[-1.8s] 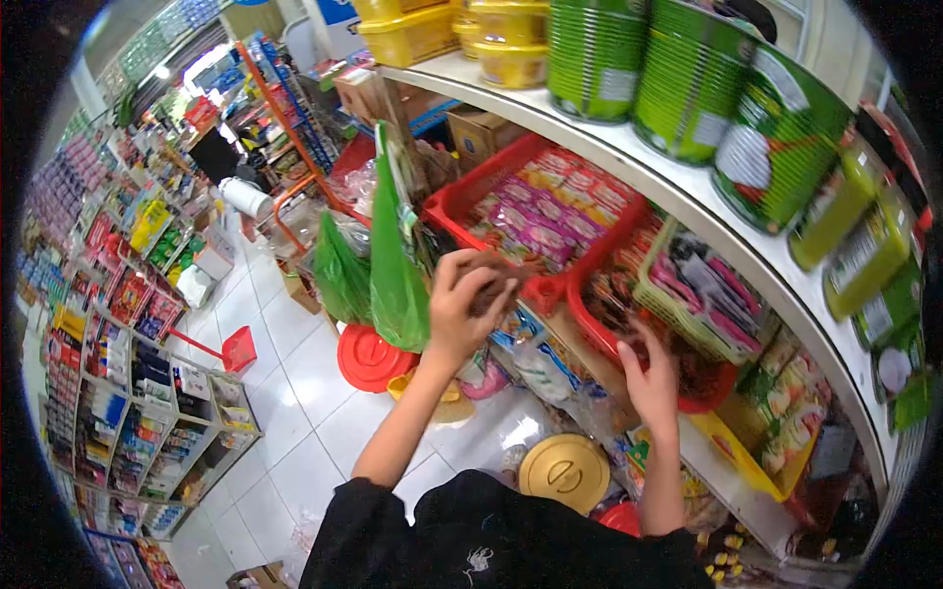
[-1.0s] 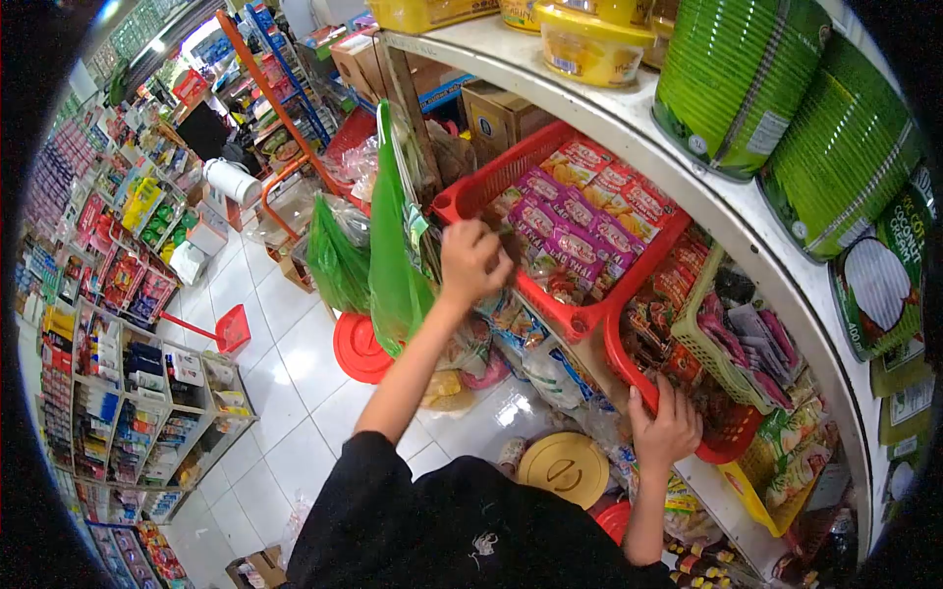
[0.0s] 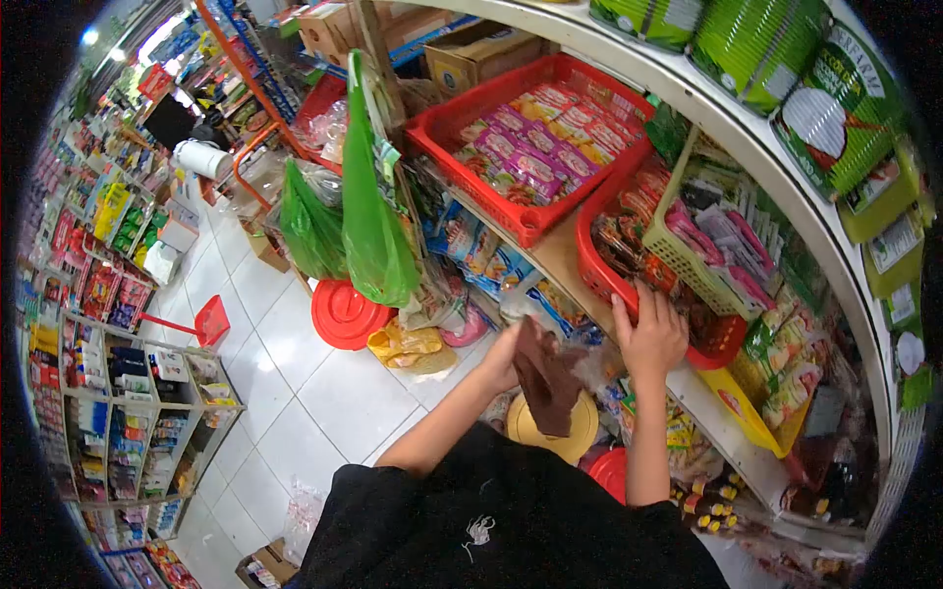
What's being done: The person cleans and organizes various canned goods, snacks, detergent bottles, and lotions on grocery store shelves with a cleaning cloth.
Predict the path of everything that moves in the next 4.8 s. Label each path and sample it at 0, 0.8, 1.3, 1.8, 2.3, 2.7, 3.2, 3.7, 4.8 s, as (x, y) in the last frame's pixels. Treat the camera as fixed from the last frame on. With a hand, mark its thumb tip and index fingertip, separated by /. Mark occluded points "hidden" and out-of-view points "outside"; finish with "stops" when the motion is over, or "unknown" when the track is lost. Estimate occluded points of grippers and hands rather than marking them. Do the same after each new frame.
brown cleaning cloth: (547, 378) (575, 440) (632, 488) (597, 523) (539, 440) (531, 328) (522, 256) (550, 243) (517, 262)
left hand: (525, 311)/(538, 330) (558, 401)/(559, 402) (600, 503)/(610, 479) (589, 538)/(586, 525) (535, 462)/(532, 455) (507, 352)/(510, 338) (487, 307)/(493, 300) (506, 249)/(524, 251) (520, 256)/(535, 265)
right hand: (620, 297)/(642, 282) (611, 430)/(617, 426) (633, 510)/(637, 503) (628, 515)/(633, 500) (548, 432)/(534, 436) (557, 250)/(550, 266) (535, 208)/(543, 203) (582, 201)/(589, 200) (525, 227)/(532, 215)

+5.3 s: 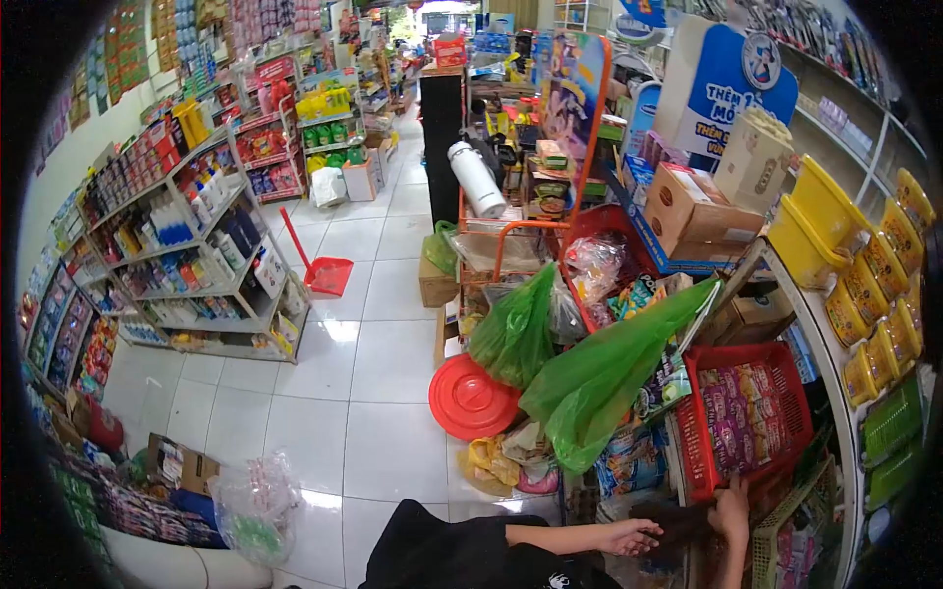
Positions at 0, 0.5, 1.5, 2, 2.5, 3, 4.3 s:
brown cleaning cloth: (675, 527) (661, 527) (313, 352) (355, 261) (347, 218) (366, 162) hidden
left hand: (654, 523)/(661, 532) (532, 579)/(541, 584) (300, 382)/(311, 386) (338, 301)/(345, 308) (355, 242)/(359, 233) (368, 162)/(375, 162) (426, 79)/(429, 76)
right hand: (714, 513)/(716, 501) (711, 505)/(723, 490) (350, 348)/(353, 340) (358, 248)/(363, 252) (339, 182)/(342, 184) (362, 156)/(373, 158) (421, 99)/(432, 92)

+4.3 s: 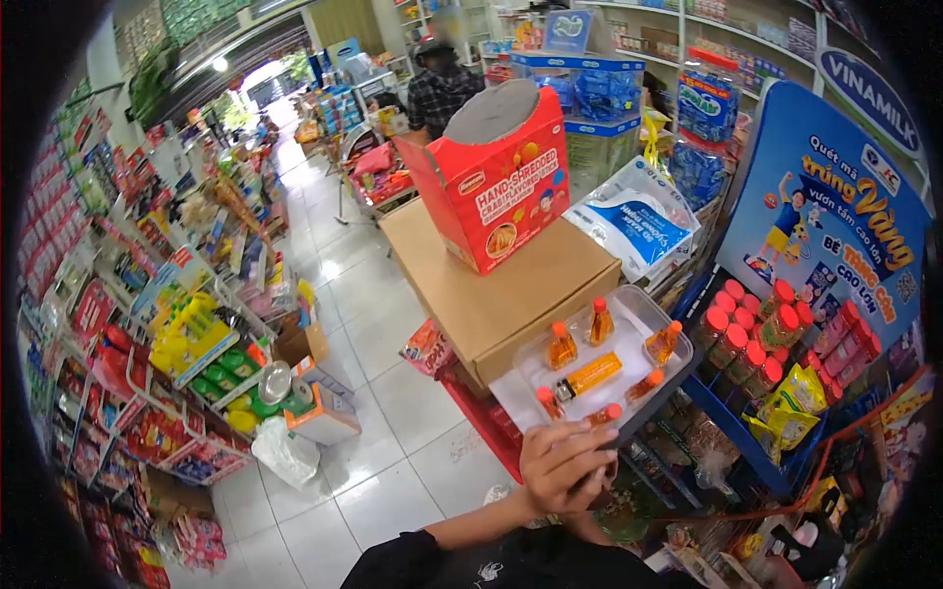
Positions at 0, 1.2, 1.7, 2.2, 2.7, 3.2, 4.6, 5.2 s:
brown cleaning cloth: hidden (623, 455) (629, 443) (611, 472) (601, 468) (658, 420) hidden (597, 495)
left hand: (597, 465)/(607, 449) (572, 492)/(579, 480) (579, 482)/(584, 478) (581, 477)/(582, 479) (580, 477)/(583, 478) (582, 479)/(587, 480) (580, 487)/(586, 475) (579, 483)/(584, 470)
right hand: (553, 476)/(579, 438) (615, 453)/(619, 446) (622, 441)/(628, 439) (586, 476)/(633, 453) (600, 464)/(602, 462) (655, 420)/(650, 411) (613, 459)/(609, 457) (609, 491)/(611, 474)

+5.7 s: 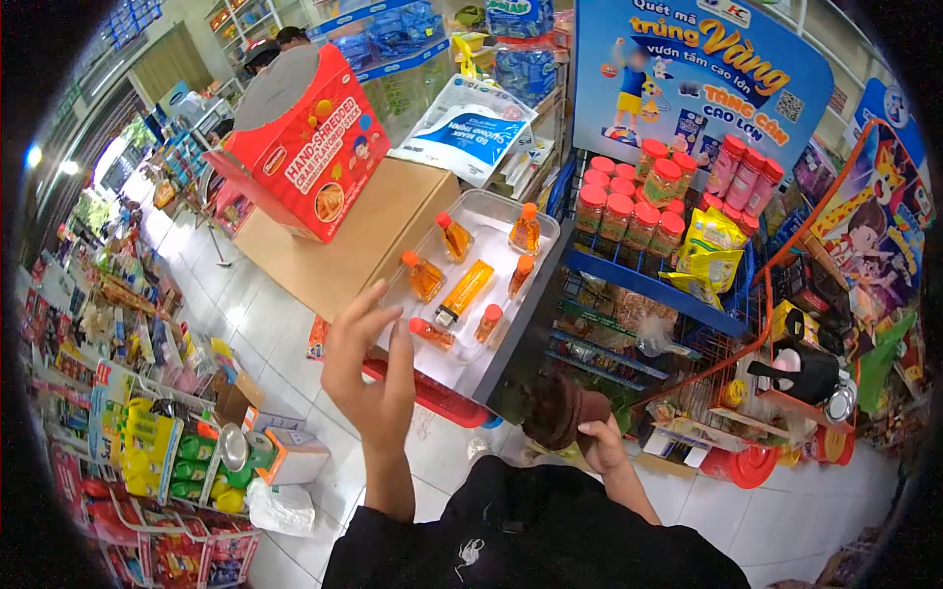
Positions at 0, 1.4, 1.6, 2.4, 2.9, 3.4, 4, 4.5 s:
brown cleaning cloth: (563, 412) (617, 425) (611, 425) (618, 444) (474, 514) outside (239, 544) outside
left hand: (400, 327)/(398, 313) (447, 211)/(445, 200) (448, 212)/(444, 204) (367, 353)/(357, 335) (321, 566)/(320, 563) outside outside outside
right hand: (582, 425)/(575, 396) (631, 421)/(624, 402) (627, 421)/(621, 402) (643, 415)/(616, 412) (480, 503)/(476, 483) (348, 586)/(359, 583) (220, 532)/(217, 534) outside

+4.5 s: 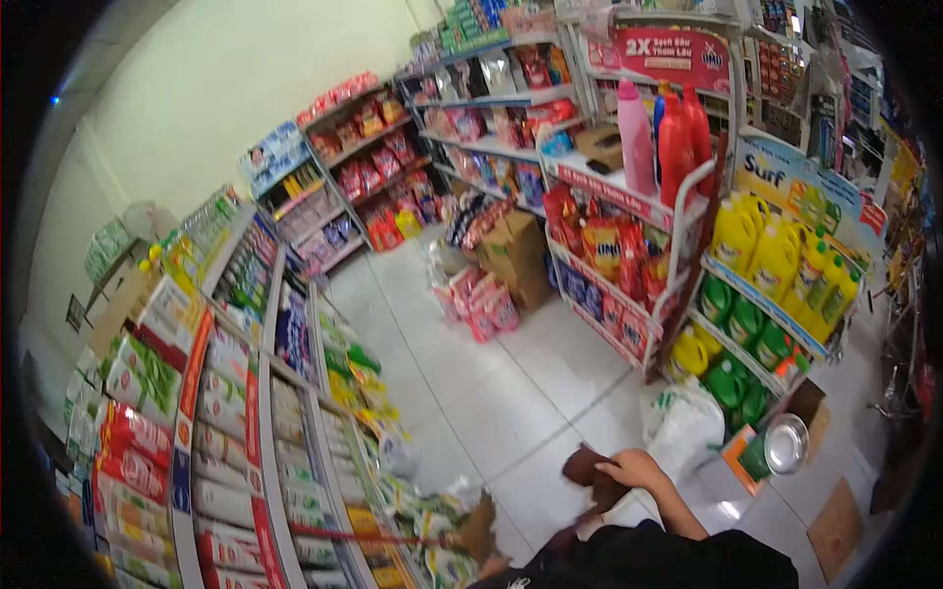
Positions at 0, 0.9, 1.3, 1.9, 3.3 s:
brown cleaning cloth: (594, 476) (555, 240) (551, 243) (645, 219) (636, 218)
left hand: (505, 552)/(502, 554) (488, 402)/(487, 399) (504, 308)/(503, 314) (540, 143)/(536, 139) (546, 135)/(542, 136)
right hand: (601, 470)/(612, 471) (568, 234)/(558, 231) (562, 235)/(571, 246) (651, 210)/(659, 224) (639, 216)/(650, 219)

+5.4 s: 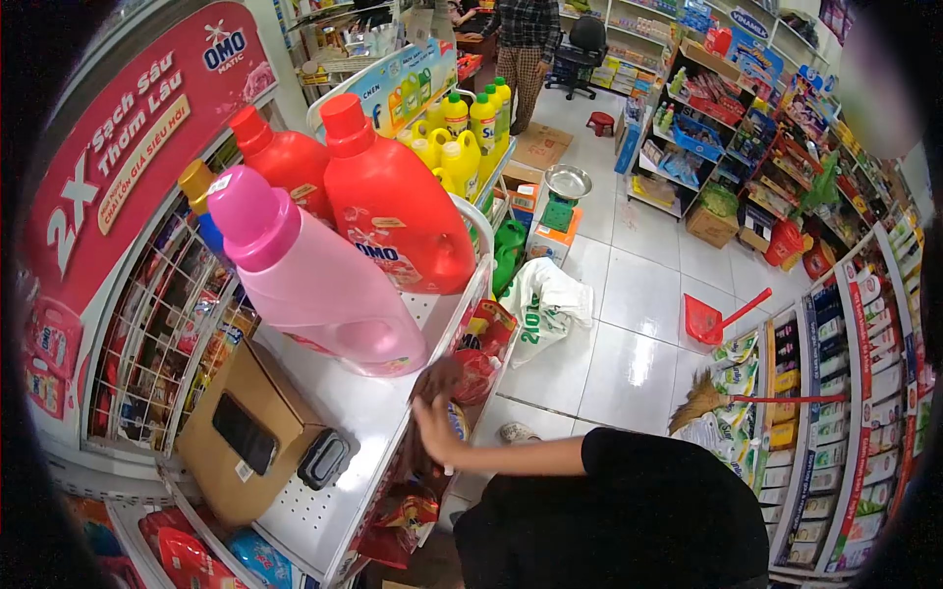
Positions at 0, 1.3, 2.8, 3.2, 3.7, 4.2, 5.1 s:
brown cleaning cloth: (433, 401) (368, 554) (465, 358) (540, 343) (630, 565) (700, 577) (795, 576)
left hand: (267, 588)/outside outside/(268, 588) outside (311, 540)/(291, 571) (588, 437)/(586, 428) (647, 479)/(646, 474) (752, 477)/(747, 475)
right hand: (414, 402)/(431, 390) (372, 556)/(353, 550) (469, 394)/(441, 398) (561, 349)/(562, 335) (635, 568)/(634, 574) (613, 577)/(603, 584) (795, 581)/(790, 585)

